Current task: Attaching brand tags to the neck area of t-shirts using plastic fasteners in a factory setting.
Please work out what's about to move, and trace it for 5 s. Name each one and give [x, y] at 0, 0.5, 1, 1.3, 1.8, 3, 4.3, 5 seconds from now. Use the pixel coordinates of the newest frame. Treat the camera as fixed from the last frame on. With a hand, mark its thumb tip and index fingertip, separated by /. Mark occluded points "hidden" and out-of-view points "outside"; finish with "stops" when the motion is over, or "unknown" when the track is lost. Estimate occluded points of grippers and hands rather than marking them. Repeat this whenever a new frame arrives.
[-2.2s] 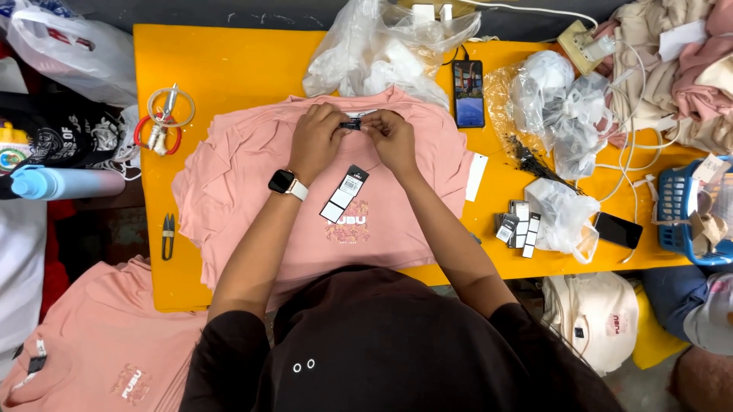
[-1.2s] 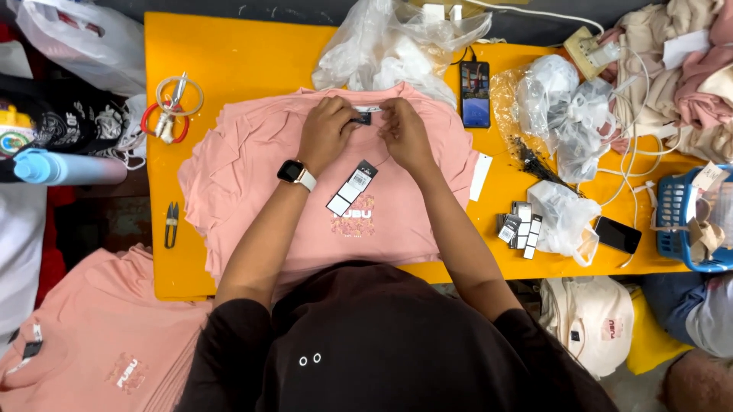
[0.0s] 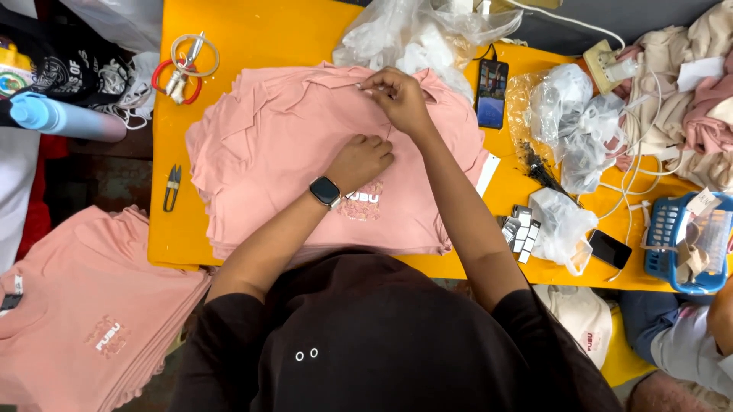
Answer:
pink FUBU t-shirt: [344, 169] [344, 169] [344, 169] [344, 169] [344, 169] [344, 169] outside [77, 308]
black and white brand tags: hidden [355, 147] [355, 150] [353, 153] [357, 139] [395, 163] outside hidden
left hand: [380, 159]/[384, 160] [351, 109]/[357, 109] [354, 110]/[358, 109] [356, 111]/[357, 113] [364, 148]/[351, 133] [273, 228]/[263, 212] outside [149, 410]/[133, 409]
right hand: [368, 90]/[363, 87] [371, 102]/[373, 103] [367, 106]/[367, 108] [364, 108]/[363, 111] [382, 149]/[388, 135] [393, 190]/[413, 159] [67, 292]/[64, 297] [291, 322]/[292, 316]

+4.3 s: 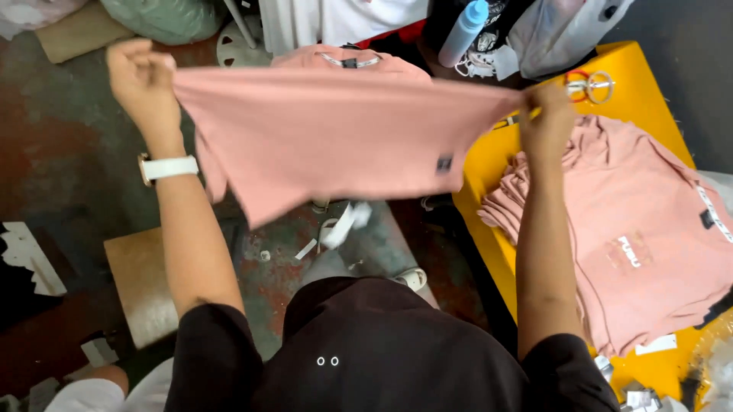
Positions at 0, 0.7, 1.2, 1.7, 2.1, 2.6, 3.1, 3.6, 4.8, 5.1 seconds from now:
pink FUBU t-shirt: [332, 132] [331, 98] stops
black and white brand tags: hidden hidden hidden [597, 372] [595, 357] [652, 372] [653, 311] [637, 314] [654, 340] [689, 356]
left hand: [166, 64]/[148, 49] [289, 201]/[283, 188] [473, 293]/[476, 288] [564, 366]/[561, 362] [596, 351]/[596, 347] [650, 363]/[651, 359] [667, 305]/[669, 299] [646, 309]/[649, 305] [659, 337]/[665, 337] [691, 349]/[699, 353]
right hand: [527, 104]/[527, 103] [416, 267]/[416, 264] [565, 373]/[568, 376] [605, 375]/[612, 380] outside outside [686, 400]/[689, 400] outside outside outside

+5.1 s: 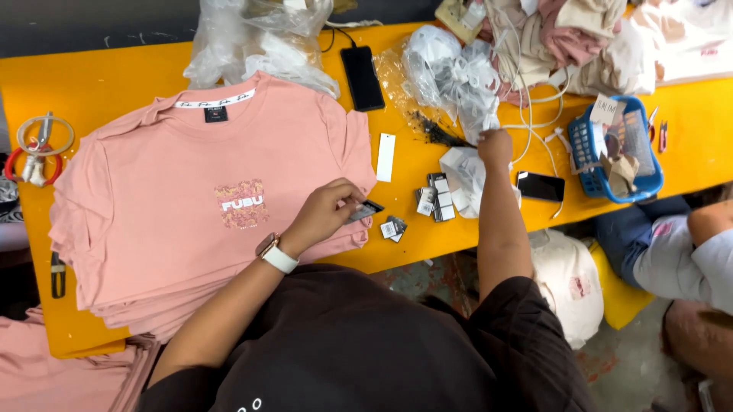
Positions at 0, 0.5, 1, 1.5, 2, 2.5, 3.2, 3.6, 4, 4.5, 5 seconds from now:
black and white brand tags: [363, 212] [361, 206] [335, 246] [270, 253] [207, 232] [198, 214] [205, 215] [213, 215] [207, 215] [204, 197] [229, 183]
thin black plastic fastener: [479, 140] [490, 118] [380, 204] [258, 190] [199, 211] [193, 204] [199, 192] [200, 192] [201, 193] [216, 194] [239, 149]
left hand: [358, 206]/[362, 201] [355, 211]/[362, 207] [324, 243]/[328, 239] [258, 245]/[262, 235] [189, 221]/[188, 212] [177, 211]/[173, 208] [183, 204]/[180, 199] [193, 202]/[190, 198] [186, 205]/[183, 199] [189, 206]/[194, 206] [211, 177]/[214, 172]
right hand: [481, 138]/[481, 134] [490, 119]/[489, 115] [376, 205]/[381, 196] [261, 204]/[255, 184] [206, 212]/[202, 206] [196, 206]/[189, 204] [199, 193]/[197, 194] [199, 193]/[198, 195] [202, 195]/[199, 195] [214, 195]/[203, 181] [226, 127]/[230, 129]

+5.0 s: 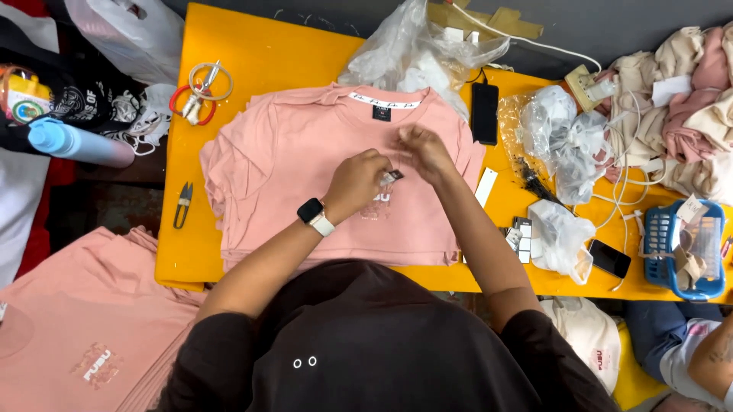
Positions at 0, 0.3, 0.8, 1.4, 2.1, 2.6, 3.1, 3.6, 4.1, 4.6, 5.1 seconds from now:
black and white brand tags: [387, 180] [372, 170] [385, 171] [385, 171] [377, 159] [371, 149] [372, 147] [371, 146] [372, 154] stops
thin black plastic fastener: [401, 152] [393, 115] [396, 123] [401, 143] [396, 124] [375, 109] [374, 112] [374, 112] [370, 119] [384, 124] hidden
left hand: [382, 171]/[387, 168] [370, 142]/[372, 128] [381, 117]/[378, 116] [384, 118]/[383, 116] [400, 150]/[403, 154] [372, 115]/[374, 113] [370, 117]/[374, 117] [370, 118]/[374, 118] [368, 125]/[366, 123] [244, 231]/[235, 231] [232, 233]/[212, 236]
right hand: [399, 130]/[399, 132] [397, 113]/[397, 106] [398, 117]/[400, 94] [397, 121]/[397, 100] [365, 101]/[364, 97] [377, 104]/[373, 97] [374, 106]/[369, 104] [373, 106]/[369, 102] [367, 118]/[370, 102] [450, 240]/[458, 240] [453, 227]/[455, 226]

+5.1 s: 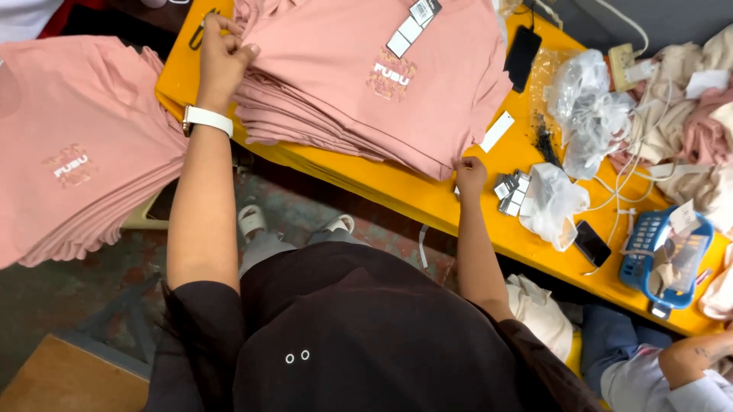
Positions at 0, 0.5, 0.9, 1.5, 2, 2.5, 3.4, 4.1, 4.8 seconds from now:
pink FUBU t-shirt: [378, 66] [232, 204] [40, 188] [64, 143] stops
black and white brand tags: hidden hidden hidden hidden hidden [464, 200] [479, 196] [476, 126] [528, 120]
left hand: [253, 47]/[235, 34] [29, 259]/[32, 247] outside outside [269, 220]/[271, 210] [422, 224]/[424, 219] [476, 191]/[477, 188] [478, 110]/[475, 102] [540, 150]/[543, 155]
right hand: [458, 159]/[461, 160] [350, 154]/[353, 145] outside [196, 160]/[199, 145] [408, 217]/[410, 226] [472, 205]/[476, 207] [527, 220]/[528, 222] [556, 160]/[556, 158] [575, 149]/[579, 144]

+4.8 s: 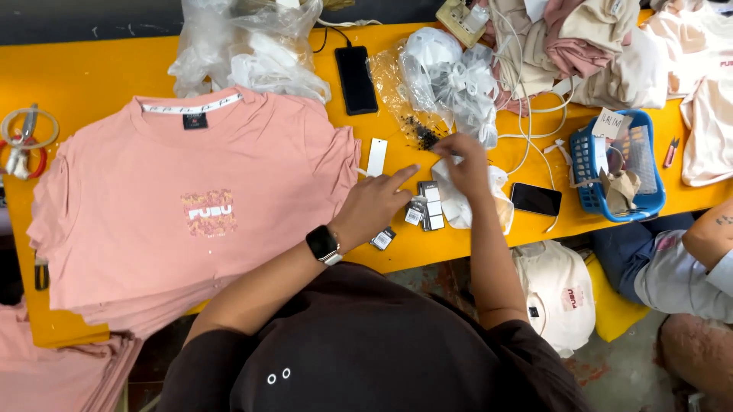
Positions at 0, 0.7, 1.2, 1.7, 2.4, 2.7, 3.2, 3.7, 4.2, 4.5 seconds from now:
black and white brand tags: [364, 174] [273, 255] [191, 256] [149, 238] [197, 215] [194, 206] [197, 206] [190, 211] [199, 211] [208, 211]
thin black plastic fastener: [435, 147] [367, 156] [201, 241] [168, 230] [172, 183] [170, 177] [169, 178] [167, 184] [171, 184] [176, 184]
left hand: [393, 194]/[400, 197] [270, 240]/[272, 228] [186, 242]/[179, 229] [150, 243]/[144, 235] [183, 197]/[176, 189] [183, 188]/[175, 180] [185, 188]/[178, 180] [178, 192]/[171, 185] [187, 194]/[179, 187] [195, 193]/[187, 185]
right hand: [442, 150]/[440, 146] [384, 155]/[378, 151] [203, 242]/[198, 225] [175, 228]/[171, 231] [169, 180]/[171, 183] [171, 175]/[171, 179] [170, 174]/[171, 179] [168, 183]/[171, 186] [169, 182]/[173, 185] [176, 181]/[180, 184]

